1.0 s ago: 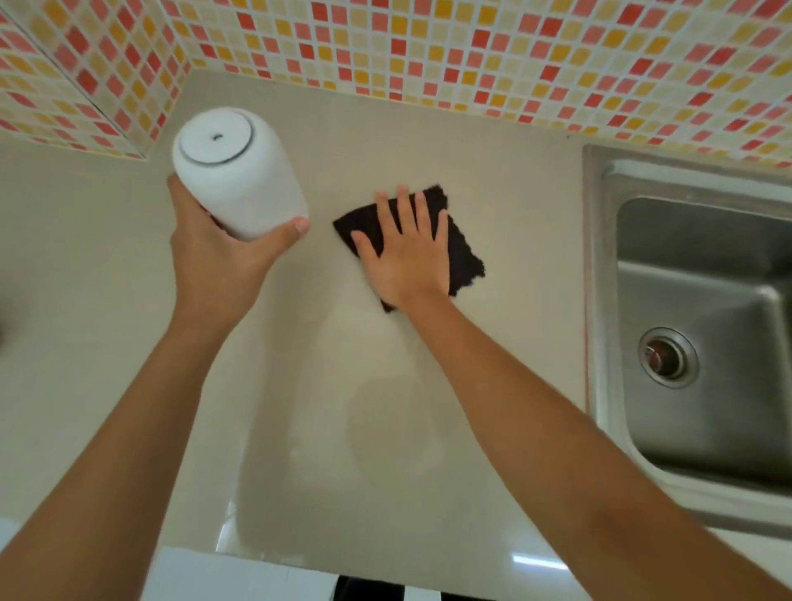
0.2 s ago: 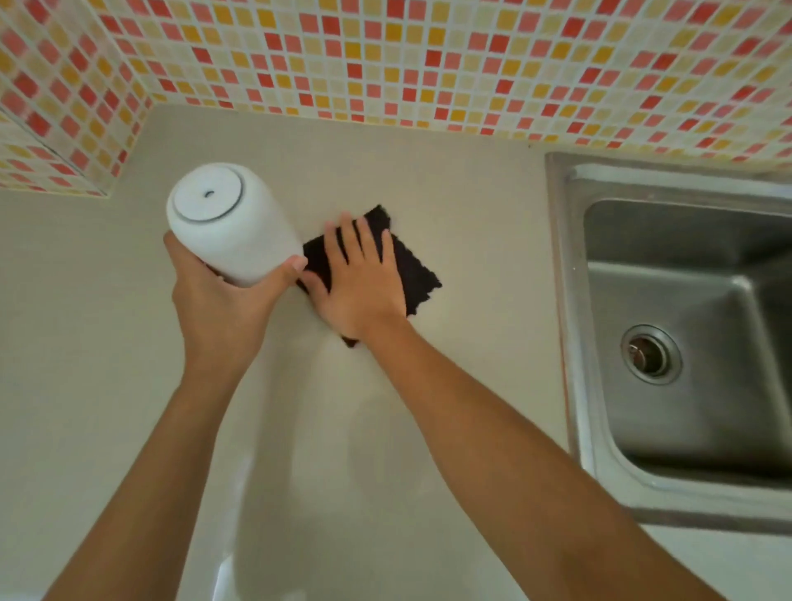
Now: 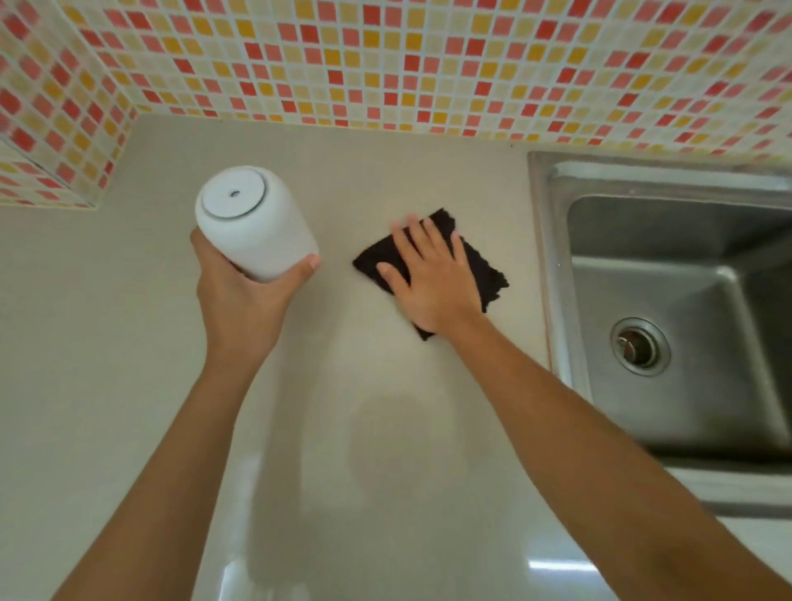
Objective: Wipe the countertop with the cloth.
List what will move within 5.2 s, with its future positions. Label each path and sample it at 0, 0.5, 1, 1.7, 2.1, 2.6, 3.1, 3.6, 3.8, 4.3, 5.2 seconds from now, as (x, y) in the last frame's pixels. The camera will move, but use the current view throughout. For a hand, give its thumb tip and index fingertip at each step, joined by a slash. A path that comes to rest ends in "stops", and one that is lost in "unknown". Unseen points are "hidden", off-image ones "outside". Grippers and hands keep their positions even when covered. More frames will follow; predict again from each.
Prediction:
white cylindrical humidifier: (256, 223) (305, 252) (322, 280) (331, 296) stops
black cloth: (432, 271) (430, 486) (471, 253) (506, 356) (510, 353) outside outside outside outside outside outside
left hand: (315, 260)/(227, 210) (356, 282)/(276, 238) (367, 315)/(292, 264) (372, 342)/(304, 270) (350, 405)/(338, 362) outside/(773, 287) outside outside outside outside outside
right hand: (389, 263)/(405, 224) (369, 482)/(400, 417) (431, 229)/(457, 198) (463, 324)/(487, 297) (526, 306)/(537, 305) outside outside outside outside outside outside

